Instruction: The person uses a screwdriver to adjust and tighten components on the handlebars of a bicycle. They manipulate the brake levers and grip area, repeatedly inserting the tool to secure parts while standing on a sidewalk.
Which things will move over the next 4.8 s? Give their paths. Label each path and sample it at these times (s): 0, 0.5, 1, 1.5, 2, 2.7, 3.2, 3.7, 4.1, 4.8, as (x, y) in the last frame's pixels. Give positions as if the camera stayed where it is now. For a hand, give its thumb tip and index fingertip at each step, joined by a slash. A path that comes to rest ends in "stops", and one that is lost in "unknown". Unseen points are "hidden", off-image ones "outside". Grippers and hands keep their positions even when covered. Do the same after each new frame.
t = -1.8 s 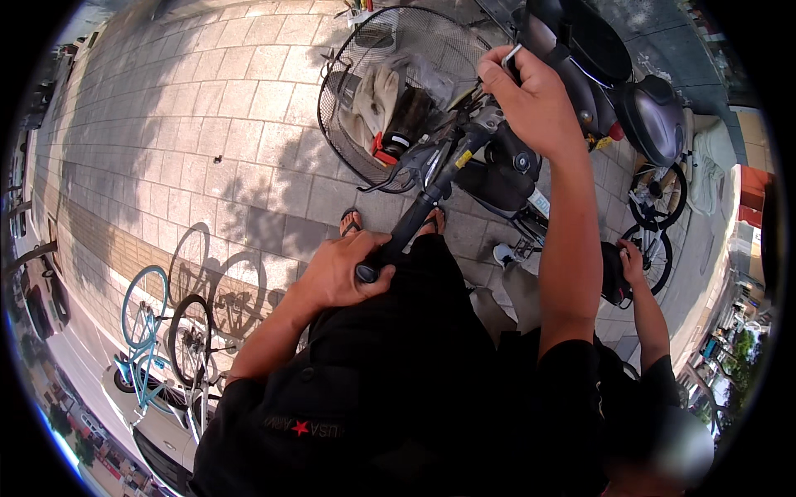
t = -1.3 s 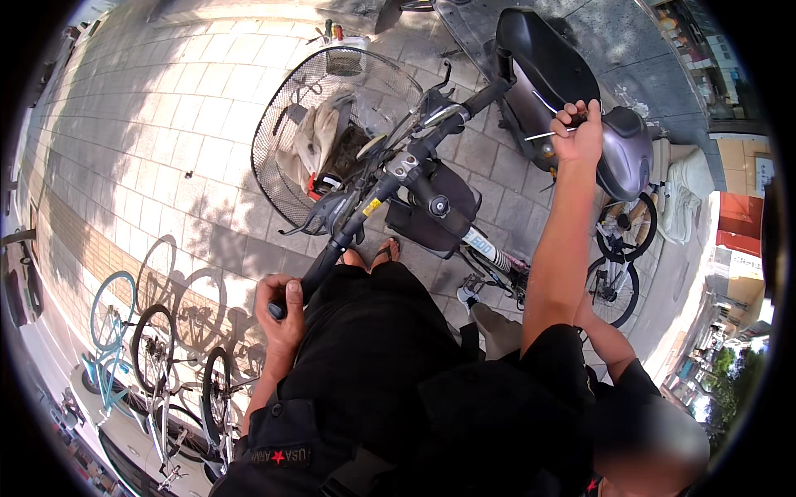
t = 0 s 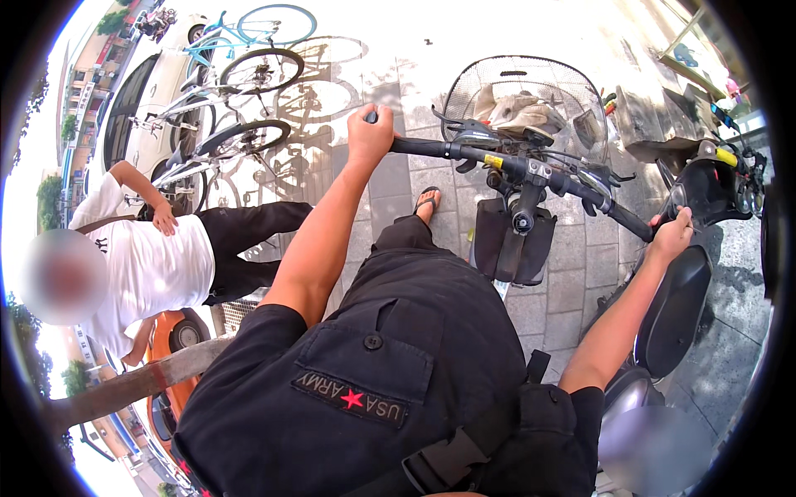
black bicycle with wire basket: (516, 230) (515, 226) (513, 231) (502, 223) (496, 231) (469, 219) (459, 221) stops
silver hex key: hidden hidden (629, 290) (393, 169) (386, 128) (372, 122) (364, 119) (386, 110) (387, 119) (387, 105)
black-handled screwdriver: (669, 214) (671, 229) (617, 277) (418, 137) (410, 109) (423, 104) (399, 95) (419, 79) stops
left hand: (387, 107)/(385, 124) (388, 110)/(380, 129) (401, 126)/(384, 125) (372, 133)/(404, 133) (437, 89)/(448, 124) (436, 109)/(434, 123) (400, 123)/(410, 125) (430, 114)/(431, 116) stops
right hand: (688, 208)/(678, 206) (692, 228)/(682, 226) (630, 276)/(639, 277) (407, 134)/(435, 130) (399, 113)/(425, 106) (388, 161)/(392, 157) (404, 141)/(403, 128) (421, 124)/(419, 108) stops

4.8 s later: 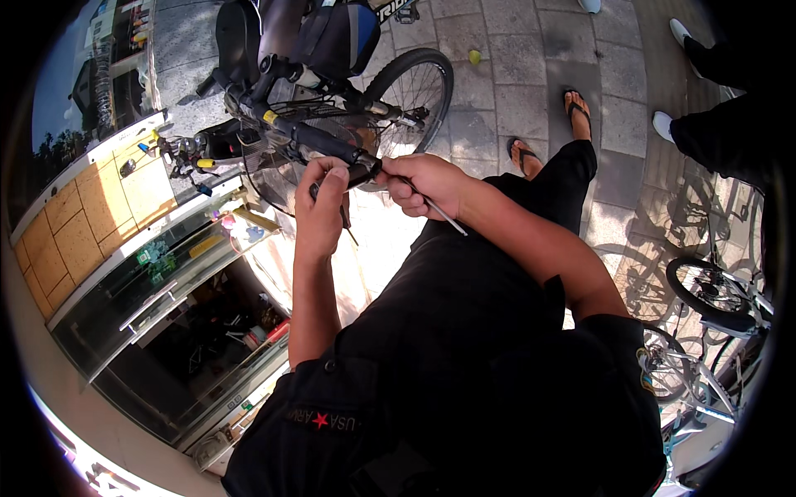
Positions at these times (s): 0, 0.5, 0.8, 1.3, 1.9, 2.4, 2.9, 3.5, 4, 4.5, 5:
black bicycle with wire basket: (313, 50) (316, 48) (311, 49) (294, 61) (300, 57) (297, 62) (298, 64) (297, 61) (294, 60) (288, 56) (286, 58)
silver hex key: (435, 209) (444, 173) (401, 168) (416, 215) hidden hidden (452, 135) (474, 155) (476, 110) (480, 158) (509, 131)
black-handled screwdriver: (345, 220) (345, 216) (343, 221) (352, 226) (362, 221) hidden hidden hidden hidden hidden hidden
left hand: (338, 169)/(347, 171) (336, 165)/(346, 170) (346, 166)/(369, 178) (345, 176)/(368, 189) (351, 181)/(378, 181) (370, 170)/(393, 186) (387, 163)/(408, 172) (397, 158)/(413, 164) (401, 150)/(419, 158) (382, 171)/(402, 179) (406, 178)/(418, 180)
right hand: (386, 161)/(382, 183) (382, 161)/(384, 185) (393, 172)/(393, 187) (387, 183)/(381, 188) (381, 181)/(374, 180) (411, 177)/(405, 168) (445, 143)/(442, 154) (439, 127)/(450, 148) (437, 120)/(459, 134) (420, 147)/(444, 161) (465, 117)/(485, 130)

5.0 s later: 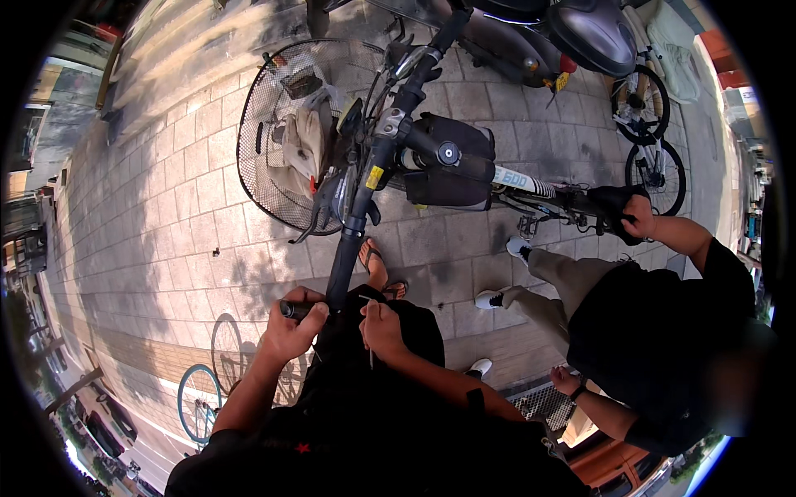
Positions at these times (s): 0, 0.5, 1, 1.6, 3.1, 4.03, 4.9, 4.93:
black bicycle with wire basket: (448, 162) (420, 206) (420, 206) (445, 152) (454, 138) (495, 95) (481, 122) (482, 124)
silver hex key: (371, 335) (384, 292) (456, 136) hidden hidden outside (385, 16) (384, 16)
black-handled screwdriver: hidden (306, 374) (453, 154) outside outside (450, 82) outside outside
left hand: (323, 308)/(321, 306) (259, 367)/(290, 340) (300, 308)/(268, 304) (292, 298)/(314, 307) (321, 262)/(299, 273) (416, 53)/(440, 58) outside/(366, 6) outside/(366, 6)
right hand: (373, 299)/(365, 310) (386, 328)/(369, 304) (426, 168)/(425, 164) outside outside (450, 16)/(438, 41) (388, 16)/(381, 17) (387, 16)/(380, 17)

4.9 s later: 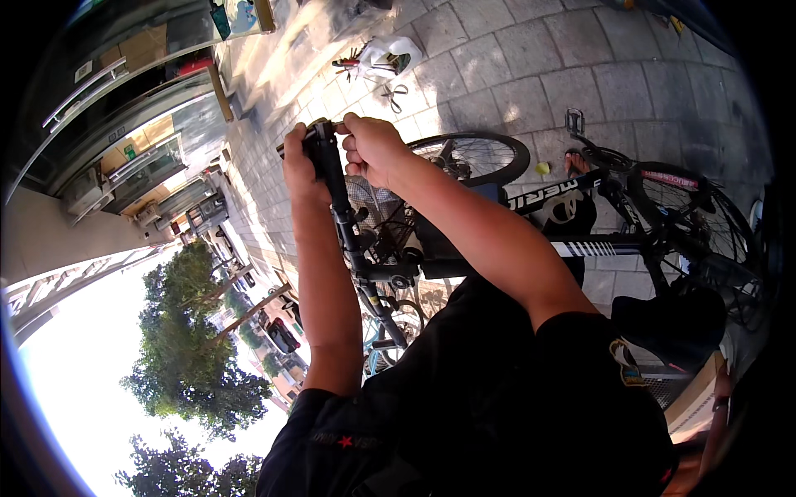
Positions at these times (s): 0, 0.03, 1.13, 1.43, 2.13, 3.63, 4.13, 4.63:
black bicycle with wire basket: (448, 248) (449, 250) (440, 244) (440, 247) (427, 250) (448, 237) (448, 236) (422, 265)
silver hex key: (341, 129) (340, 130) (379, 150) (367, 130) hidden hidden hidden hidden
left hand: (297, 125)/(321, 126) (297, 125)/(322, 125) (303, 123)/(323, 130) (302, 119)/(332, 127) (311, 105)/(338, 115) (323, 93)/(356, 107) (320, 94)/(345, 113) (404, 290)/(419, 291)
right hand: (347, 119)/(339, 131) (346, 120)/(339, 132) (344, 120)/(347, 135) (370, 131)/(372, 144) (367, 157)/(364, 144) (406, 85)/(399, 80) (371, 101)/(362, 90) (374, 92)/(391, 100)

